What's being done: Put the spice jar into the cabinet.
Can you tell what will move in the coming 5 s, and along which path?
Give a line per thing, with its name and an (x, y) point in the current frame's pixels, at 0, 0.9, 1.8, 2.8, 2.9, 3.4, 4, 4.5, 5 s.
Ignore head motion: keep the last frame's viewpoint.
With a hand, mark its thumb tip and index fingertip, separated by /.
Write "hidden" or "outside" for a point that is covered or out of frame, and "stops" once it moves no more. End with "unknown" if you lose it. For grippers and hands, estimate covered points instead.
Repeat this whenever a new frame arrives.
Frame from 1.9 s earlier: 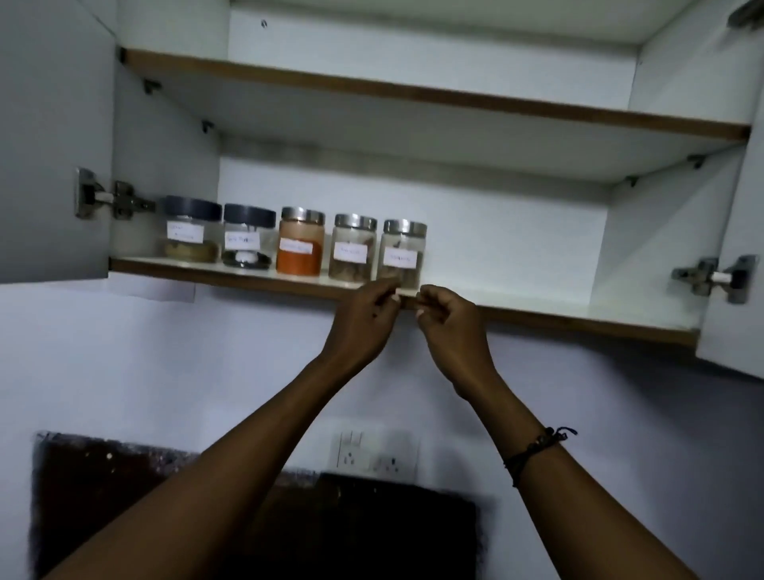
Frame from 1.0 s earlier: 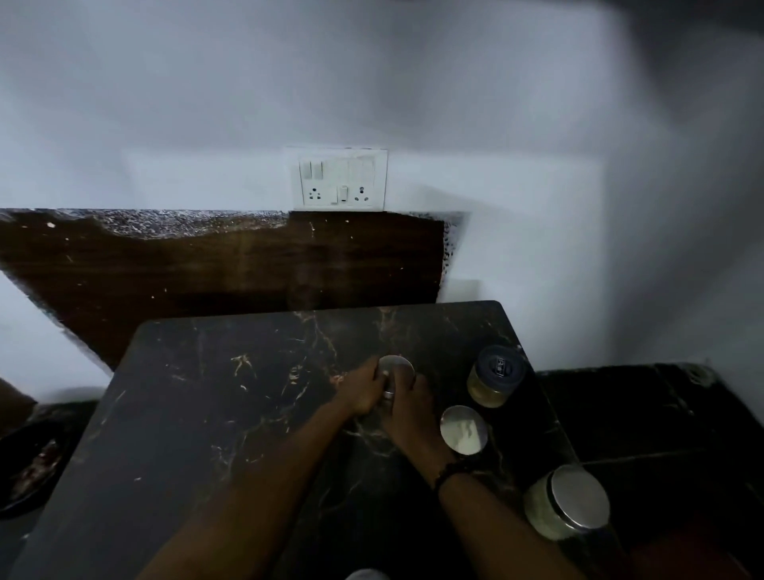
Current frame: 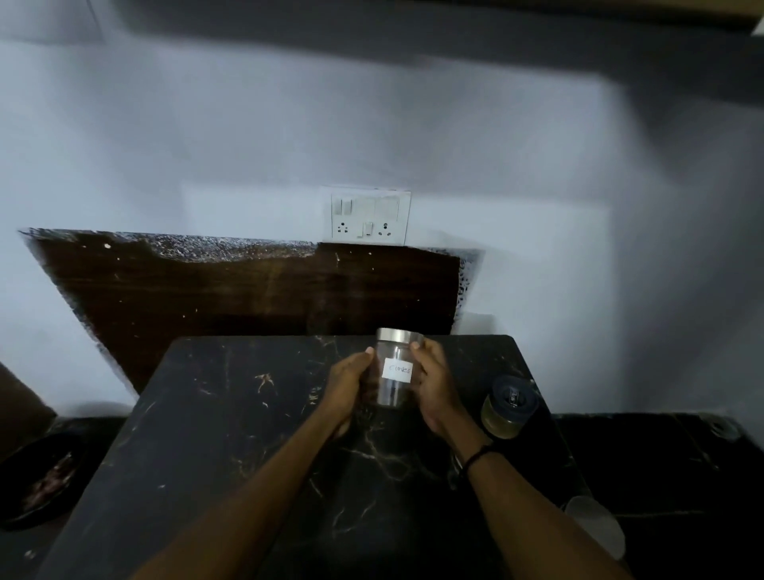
steel-lidded jar of cloves: (395, 367) outside outside stops
steel-lidded jar of black pepper: (479, 452) (479, 452) (479, 452) (479, 452) (479, 452) (482, 451) (483, 440) (473, 421) (452, 394)
left hand: (371, 351)/(384, 358) outside outside (499, 130)/(504, 121) (496, 210)/(510, 212) (480, 442)/(484, 439) (456, 405)/(461, 427) (452, 395)/(454, 397) (428, 373)/(433, 371)
right hand: (411, 346)/(407, 338) outside outside (504, 144)/(508, 128) (503, 217)/(503, 199) (477, 457)/(478, 439) (481, 441)/(507, 412) (498, 398)/(479, 394) (480, 371)/(454, 372)

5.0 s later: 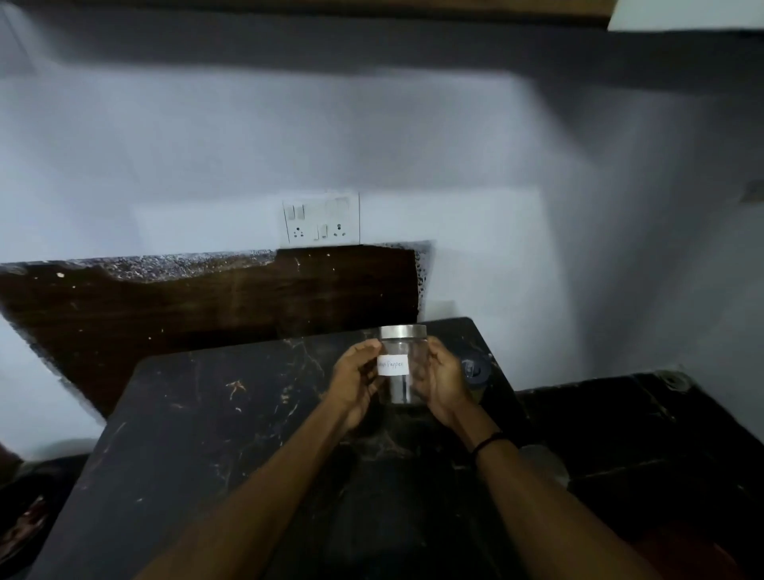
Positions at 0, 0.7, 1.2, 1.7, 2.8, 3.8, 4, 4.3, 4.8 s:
steel-lidded jar of black pepper: (402, 364) (384, 66) outside outside outside stops
steel-lidded jar of green fennel seeds: (542, 466) hidden hidden hidden hidden (539, 464) (537, 447) (529, 424) (473, 423)
left hand: (379, 348)/(386, 347) (357, 53)/(358, 55) outside outside (491, 142)/(503, 150) (519, 441)/(525, 451) (500, 409)/(502, 431) (504, 387)/(518, 403) (452, 391)/(466, 393)
right hand: (427, 342)/(406, 346) (419, 67)/(401, 61) outside outside (488, 158)/(479, 149) (510, 476)/(538, 438) (522, 448)/(555, 414) (548, 404)/(527, 393) (495, 393)/(468, 390)

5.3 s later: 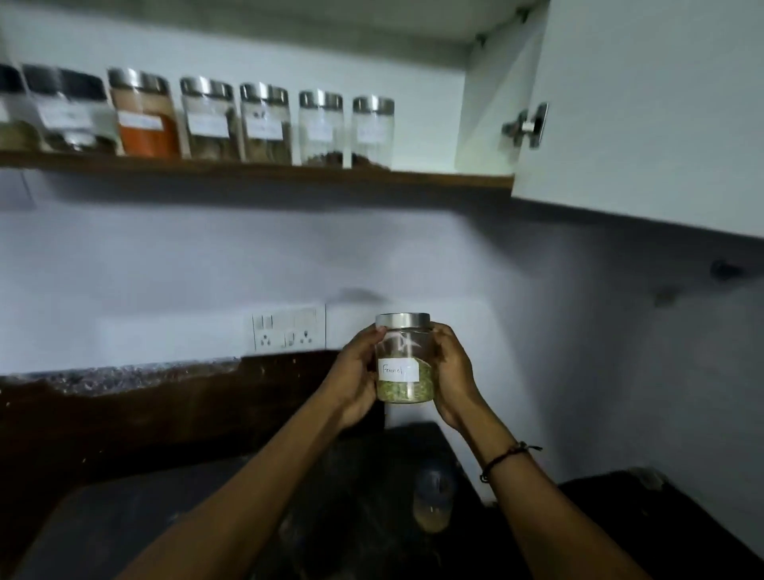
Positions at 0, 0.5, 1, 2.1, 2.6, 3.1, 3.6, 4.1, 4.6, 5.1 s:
steel-lidded jar of green fennel seeds: (403, 358) (399, 239) (420, 119) (418, 137) stops
gray-lidded jar of coriander powder: (433, 499) (433, 499) (433, 499) (433, 499) (433, 499) (433, 499) (435, 476) (437, 449) (418, 421) (435, 244)
left hand: (385, 331)/(400, 334) (378, 203)/(392, 205) (413, 75)/(397, 98) (415, 139)/(410, 144) (434, 218)/(443, 211) (437, 444)/(444, 447) (428, 476)/(418, 451) (407, 434)/(412, 449) (402, 410)/(409, 420) (409, 238)/(408, 240)
right hand: (431, 336)/(413, 335) (418, 227)/(407, 199) (448, 106)/(445, 106) (424, 144)/(427, 147) (439, 223)/(434, 219) (438, 457)/(441, 441) (419, 496)/(443, 470) (438, 449)/(459, 424) (428, 405)/(438, 408) (452, 261)/(460, 229)

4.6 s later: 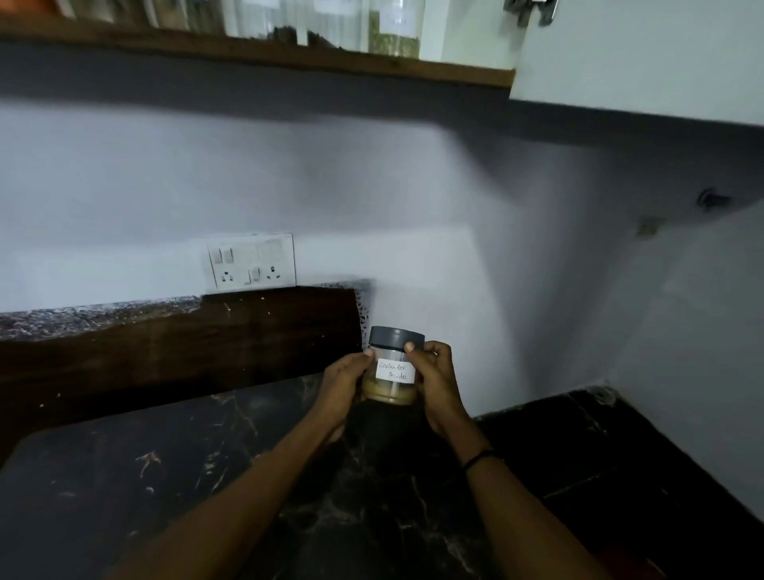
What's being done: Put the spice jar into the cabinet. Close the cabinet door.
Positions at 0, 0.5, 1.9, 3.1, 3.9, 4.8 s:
gray-lidded jar of coriander powder: (393, 365) (415, 152) outside outside outside hidden
wood-grain cabinet door with white inside: (651, 57) (651, 57) (651, 57) outside hidden outside
left hand: (376, 353)/(384, 362) (383, 148)/(381, 152) (470, 41)/(454, 32) outside unknown
right hand: (404, 347)/(415, 349) (436, 179)/(447, 137) (473, 35)/(475, 32) unknown

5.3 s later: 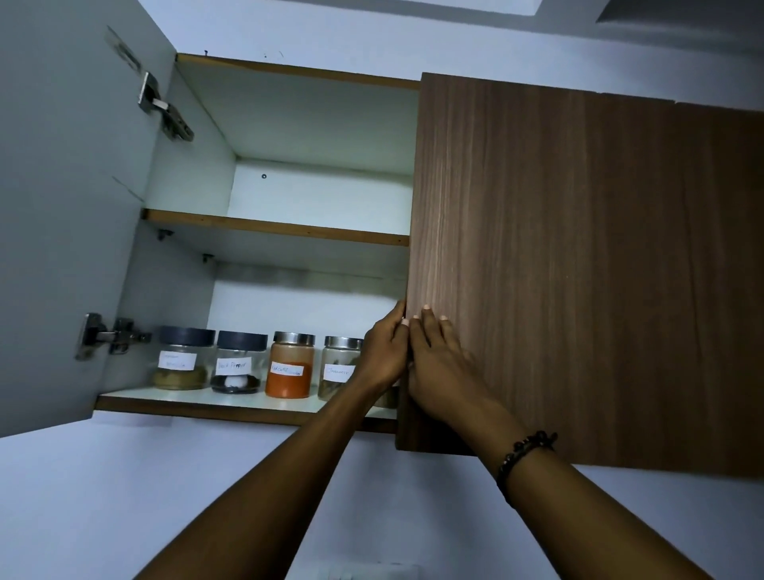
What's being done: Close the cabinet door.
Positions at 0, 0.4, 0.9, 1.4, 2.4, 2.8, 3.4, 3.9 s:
wood-grain cabinet door with white inside: (66, 209) (66, 209) (66, 209) outside (251, 208) (258, 235) (254, 246) (260, 242)
left hand: (407, 316)/(411, 295) (289, 291)/(308, 278) outside unknown
right hand: (406, 366)/(415, 309) (296, 325)/(281, 277) outside unknown

